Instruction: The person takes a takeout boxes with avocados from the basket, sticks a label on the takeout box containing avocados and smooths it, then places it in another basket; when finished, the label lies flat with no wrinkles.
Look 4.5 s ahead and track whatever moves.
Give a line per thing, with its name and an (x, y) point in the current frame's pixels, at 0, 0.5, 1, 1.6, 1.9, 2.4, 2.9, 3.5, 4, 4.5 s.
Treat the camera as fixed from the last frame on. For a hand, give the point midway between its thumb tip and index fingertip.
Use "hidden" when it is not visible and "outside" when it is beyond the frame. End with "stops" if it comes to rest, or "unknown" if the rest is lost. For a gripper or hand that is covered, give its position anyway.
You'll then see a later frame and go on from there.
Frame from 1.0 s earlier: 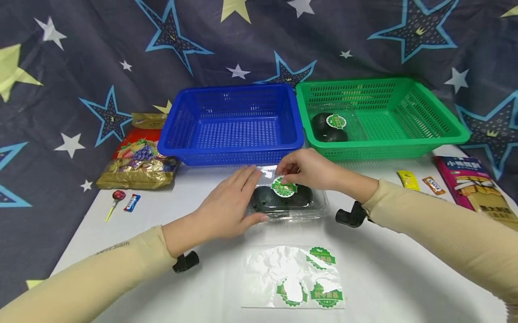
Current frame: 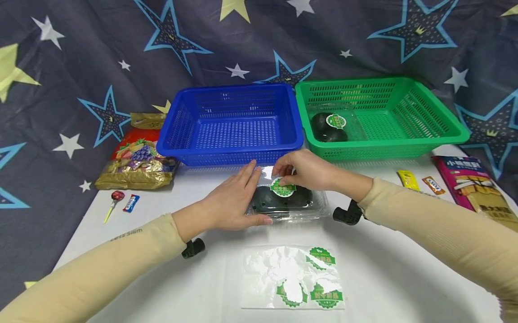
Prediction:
right hand: (285, 181) (292, 188) (289, 204) (282, 194) (295, 193) (302, 209) (275, 204) (294, 211) (305, 203) (283, 208)

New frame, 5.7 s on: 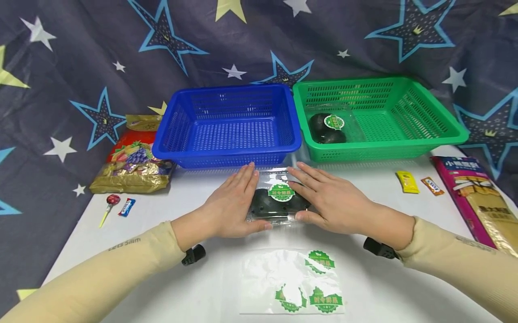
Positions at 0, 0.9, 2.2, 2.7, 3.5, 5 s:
right hand: (300, 201) (280, 210) (296, 220) (274, 209) (294, 215) (280, 206)

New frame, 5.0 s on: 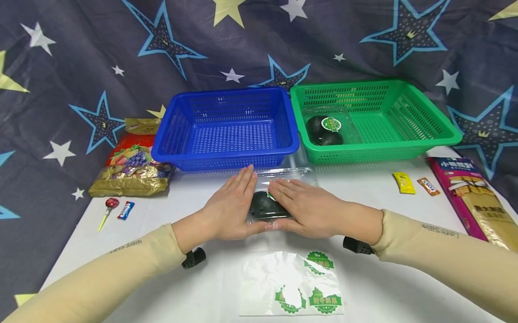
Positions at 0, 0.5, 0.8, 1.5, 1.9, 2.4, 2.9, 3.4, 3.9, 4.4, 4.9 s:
right hand: (279, 207) (297, 204) (292, 213) (273, 222) (278, 214) (292, 205) unknown

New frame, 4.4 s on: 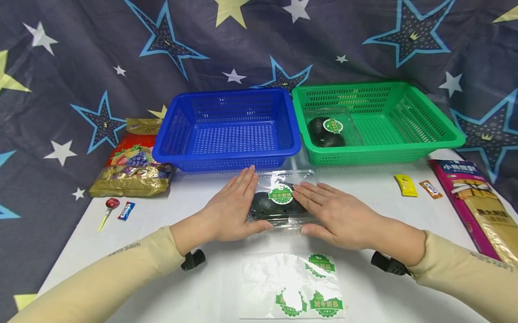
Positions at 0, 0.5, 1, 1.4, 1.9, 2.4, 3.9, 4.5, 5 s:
clear plastic box of avocados: (282, 198) (283, 196) (283, 196) (281, 197) (282, 195) (281, 197) (267, 206) (278, 203) (283, 204)
round green label sticker: (281, 194) (281, 194) (281, 194) (281, 194) (281, 194) (281, 194) (266, 201) (277, 201) (283, 202)
right hand: (304, 212) (285, 204) (278, 214) (292, 206) (274, 213) (295, 212) (293, 188) (298, 189) (308, 197)

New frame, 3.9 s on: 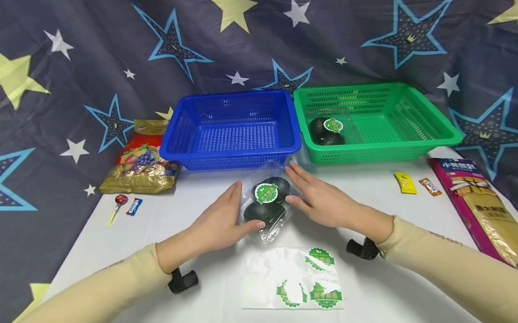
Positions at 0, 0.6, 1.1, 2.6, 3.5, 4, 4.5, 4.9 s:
clear plastic box of avocados: (268, 201) (278, 199) (284, 199) (286, 198) (319, 198) stops
round green label sticker: (265, 192) (276, 191) (281, 193) (281, 193) (314, 192) stops
left hand: (258, 201) (267, 205) (275, 205) (276, 204) (318, 159) (313, 160) (299, 150) (283, 150)
right hand: (293, 184) (298, 185) (308, 193) (318, 186) (352, 185) (355, 186) stops

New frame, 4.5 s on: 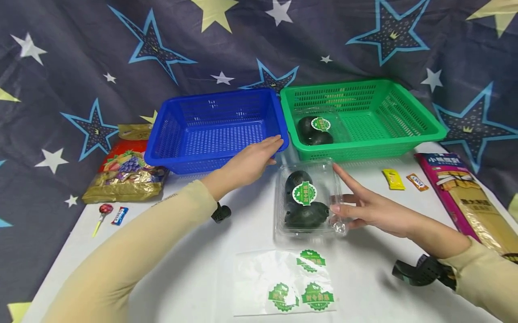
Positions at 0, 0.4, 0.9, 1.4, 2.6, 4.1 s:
clear plastic box of avocados: (308, 199) (310, 200) (309, 200) (312, 201) (382, 115) hidden
round green label sticker: (304, 193) (305, 194) (304, 193) (307, 194) (376, 112) hidden
left hand: (286, 151) (271, 151) (290, 142) (306, 141) unknown
right hand: (342, 187) (343, 187) (341, 187) (346, 187) (410, 93) unknown

